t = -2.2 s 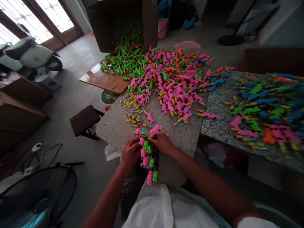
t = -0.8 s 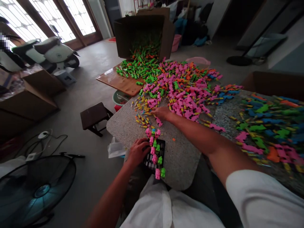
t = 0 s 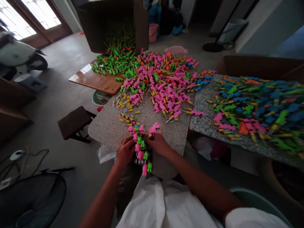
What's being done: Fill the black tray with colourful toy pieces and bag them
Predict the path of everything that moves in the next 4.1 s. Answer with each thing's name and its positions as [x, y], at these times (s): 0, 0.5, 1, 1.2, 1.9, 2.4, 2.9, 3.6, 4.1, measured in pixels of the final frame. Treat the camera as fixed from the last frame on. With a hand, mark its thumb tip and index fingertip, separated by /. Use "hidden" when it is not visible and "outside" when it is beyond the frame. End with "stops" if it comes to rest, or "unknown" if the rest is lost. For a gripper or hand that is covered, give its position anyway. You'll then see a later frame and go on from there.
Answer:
pink toy piece: [154, 129] [149, 136] [143, 135] stops
pink toy piece: hidden hidden hidden [168, 111] [153, 137] [146, 142] stops
pink toy piece: hidden hidden hidden hidden hidden [177, 116] [176, 115] [157, 143] [149, 153]
right hand: [145, 139]/[143, 141] [143, 143]/[142, 145] [145, 142]/[143, 143] [163, 115]/[163, 115] [147, 147]/[148, 148] [147, 152]/[146, 151] [167, 118]/[171, 122] [150, 155]/[152, 156] [150, 158]/[150, 158]

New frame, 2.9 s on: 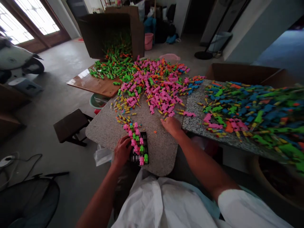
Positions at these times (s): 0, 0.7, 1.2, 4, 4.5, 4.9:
pink toy piece: [141, 141] [141, 141] [141, 141] [149, 142] stops
pink toy piece: [170, 116] [152, 141] [145, 151] stops
left hand: [130, 143]/[132, 139] [131, 144]/[133, 139] [130, 144]/[132, 140] [141, 160]/[139, 154] stops
right hand: [162, 119]/[166, 122] [146, 152]/[147, 154] [146, 156]/[146, 157] [146, 160]/[144, 157] [147, 161]/[143, 158] [148, 157]/[147, 153]

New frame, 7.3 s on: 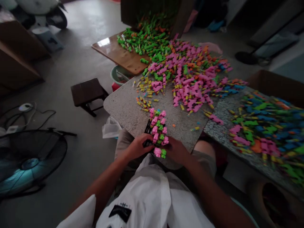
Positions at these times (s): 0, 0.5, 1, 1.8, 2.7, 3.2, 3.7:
pink toy piece: [163, 113] [162, 112] [163, 112] [162, 112] [164, 106] stops
pink toy piece: [163, 121] [160, 120] [162, 119] [161, 120] [163, 114] stops
pink toy piece: [164, 130] [162, 129] [163, 129] [162, 129] [163, 123] stops
left hand: [152, 147]/[152, 142] [152, 144]/[153, 141] [155, 143]/[153, 143] [154, 143]/[152, 143] [142, 134]/[144, 131] [148, 134]/[149, 133] [148, 134]/[149, 133]

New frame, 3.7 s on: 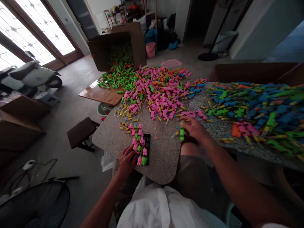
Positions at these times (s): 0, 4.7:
green toy piece: [182, 132] [156, 148]
right hand: [180, 123]/[180, 119] [262, 127]/[261, 127]

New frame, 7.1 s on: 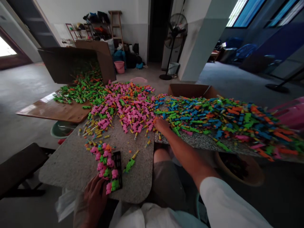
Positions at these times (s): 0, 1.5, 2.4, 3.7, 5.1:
right hand: [155, 124]/[155, 124] [148, 123]/[152, 121] [129, 99]/[133, 100] [114, 163]/[113, 164] [142, 102]/[142, 103]

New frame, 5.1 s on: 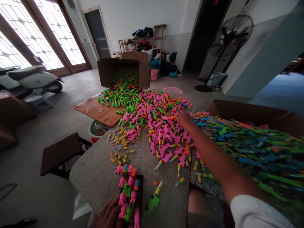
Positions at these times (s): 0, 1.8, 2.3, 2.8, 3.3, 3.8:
orange toy piece: [175, 118] [140, 194] [140, 198] stops
pink toy piece: hidden hidden hidden hidden [169, 161] [160, 222]
left hand: [118, 211]/[123, 205] [121, 211]/[126, 207] [120, 212]/[125, 209] [119, 212]/[124, 209] [121, 212]/[124, 209] outside
right hand: [179, 117]/[178, 118] [141, 204]/[138, 201] [154, 177]/[150, 178] [165, 119]/[166, 120] [168, 160]/[174, 162] outside/[167, 218]

